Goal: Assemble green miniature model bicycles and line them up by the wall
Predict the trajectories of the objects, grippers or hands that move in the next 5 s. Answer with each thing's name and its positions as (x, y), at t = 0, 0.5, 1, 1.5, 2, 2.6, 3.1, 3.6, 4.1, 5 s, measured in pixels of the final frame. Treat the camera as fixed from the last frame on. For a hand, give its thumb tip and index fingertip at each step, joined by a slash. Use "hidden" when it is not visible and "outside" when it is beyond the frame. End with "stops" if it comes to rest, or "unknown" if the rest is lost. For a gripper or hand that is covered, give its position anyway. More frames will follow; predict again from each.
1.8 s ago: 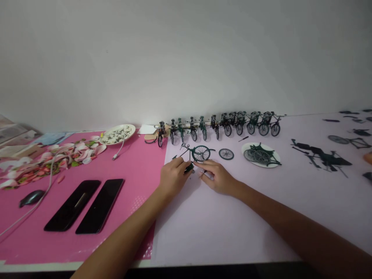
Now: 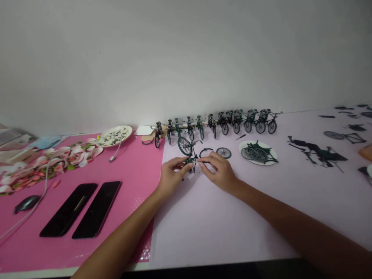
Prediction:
partly assembled green model bicycle: (189, 154) (188, 154) (188, 154) (188, 155) (190, 154) (188, 152) (197, 153) (190, 157) stops
small screwdriver: (204, 163) (205, 166) (203, 164) (202, 164) (205, 163) (214, 151) (216, 149) (206, 163) (202, 163) (202, 164)
left hand: (193, 164)/(189, 159) (192, 164)/(189, 159) (192, 164)/(190, 160) (192, 164)/(190, 166) (193, 165)/(191, 161) (190, 161)/(191, 160) (195, 165)/(192, 158) (196, 167)/(195, 165) (192, 166)/(192, 162) (191, 167)/(192, 162)
right hand: (201, 164)/(197, 162) (199, 165)/(194, 163) (200, 166)/(198, 163) (200, 166)/(202, 165) (201, 162)/(210, 170) (199, 162)/(213, 160) (202, 160)/(215, 160) (201, 167)/(200, 167) (202, 161)/(208, 170) (200, 163)/(207, 171)

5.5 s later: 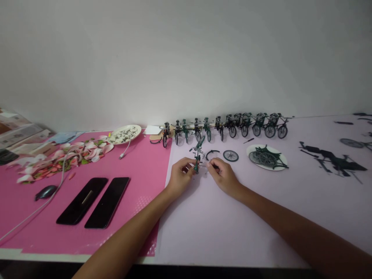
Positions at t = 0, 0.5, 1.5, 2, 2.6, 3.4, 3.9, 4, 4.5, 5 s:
partly assembled green model bicycle: (198, 156) (198, 156) (196, 156) (196, 156) (196, 156) (195, 156) (190, 156) (189, 155) stops
small screwdriver: (210, 165) (209, 166) (208, 164) (209, 165) (209, 164) (213, 162) (224, 158) (224, 158) (221, 160) (224, 161)
left hand: (196, 168)/(199, 164) (195, 168)/(199, 164) (192, 170)/(198, 163) (193, 169)/(197, 163) (194, 168)/(198, 163) (195, 166)/(197, 161) (193, 160)/(191, 157) (193, 160)/(191, 157) (191, 159)/(189, 156) (191, 157)/(188, 155)
right hand: (207, 164)/(213, 172) (209, 162)/(213, 172) (208, 165)/(207, 167) (205, 166)/(209, 171) (209, 165)/(207, 163) (211, 163)/(210, 158) (220, 157)/(220, 156) (220, 158)/(220, 157) (215, 159)/(211, 160) (204, 175)/(195, 171)

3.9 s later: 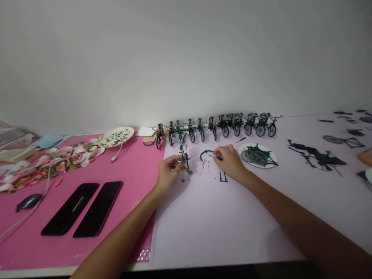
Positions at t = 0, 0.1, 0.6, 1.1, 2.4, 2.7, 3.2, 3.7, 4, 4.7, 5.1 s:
small gray bicycle part: (189, 171) (189, 171) (189, 171) (189, 171) (194, 176) (196, 176) (197, 168) (195, 166) (195, 166) (194, 168) hidden
left hand: (187, 161)/(186, 158) (187, 161)/(185, 158) (185, 160)/(184, 157) (185, 158)/(182, 156) (187, 160)/(183, 157) (186, 160)/(182, 156) (188, 161)/(184, 158) (193, 166)/(189, 164) (194, 166)/(190, 165) (196, 167)/(191, 166) (193, 164)/(188, 163)
right hand: (214, 157)/(214, 156) (214, 158)/(214, 157) (209, 159)/(206, 160) (198, 176)/(190, 171) (194, 179)/(192, 180) (195, 178)/(189, 176) (201, 167)/(197, 171) (200, 168)/(196, 169) (199, 168)/(196, 170) (199, 171)/(196, 170) (200, 165)/(198, 158)

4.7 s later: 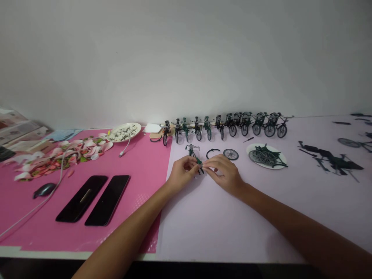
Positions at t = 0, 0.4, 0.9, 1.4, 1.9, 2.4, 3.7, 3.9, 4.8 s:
partly assembled green model bicycle: (195, 158) (192, 156) (190, 153) (189, 154) (187, 153) (187, 153) (188, 151) (194, 153) (200, 156)
curved dark green fender: (211, 150) (211, 150) (205, 153) (202, 152) (204, 155) (203, 160) (199, 167) (200, 169) (203, 170)
left hand: (202, 165)/(198, 163) (199, 161)/(194, 160) (195, 158)/(191, 157) (193, 156)/(189, 156) (191, 155)/(187, 155) (191, 155)/(187, 156) (190, 153)/(186, 152) (195, 156)/(192, 155) (201, 161)/(197, 159)
right hand: (206, 168)/(203, 168) (206, 163)/(204, 156) (205, 166)/(204, 166) (206, 164)/(203, 164) (213, 158)/(206, 157) (212, 162)/(206, 161) (203, 170)/(201, 168) (202, 167)/(202, 164) (208, 160)/(206, 161)

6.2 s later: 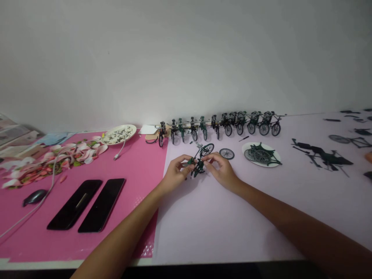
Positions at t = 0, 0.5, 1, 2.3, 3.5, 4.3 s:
partly assembled green model bicycle: (199, 160) (199, 160) (198, 160) (182, 151) (184, 154) (188, 157)
left hand: (198, 164)/(195, 163) (198, 164)/(195, 163) (198, 165)/(196, 164) (186, 155)/(182, 155) (189, 157)/(185, 158) (195, 162)/(189, 162)
right hand: (205, 162)/(203, 161) (204, 161)/(204, 160) (205, 161)/(204, 161) (198, 170)/(199, 171) (206, 163)/(199, 166) (203, 165)/(198, 166)

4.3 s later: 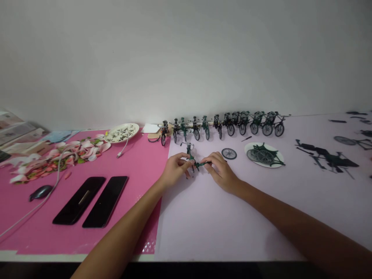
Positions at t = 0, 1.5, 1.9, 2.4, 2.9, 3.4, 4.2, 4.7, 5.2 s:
small screwdriver: hidden hidden hidden hidden hidden hidden (220, 158) (220, 154) (209, 166)
curved dark green fender: (203, 164) (209, 167) (209, 167) (201, 168) (199, 168) (199, 167) (192, 162) (195, 163) (196, 166)
right hand: (206, 164)/(201, 165) (206, 164)/(205, 167) (205, 163)/(204, 168) (199, 170)/(197, 166) (198, 174)/(196, 165) (197, 177)/(199, 160) (216, 156)/(217, 159) (216, 152)/(215, 153) (205, 165)/(200, 161)

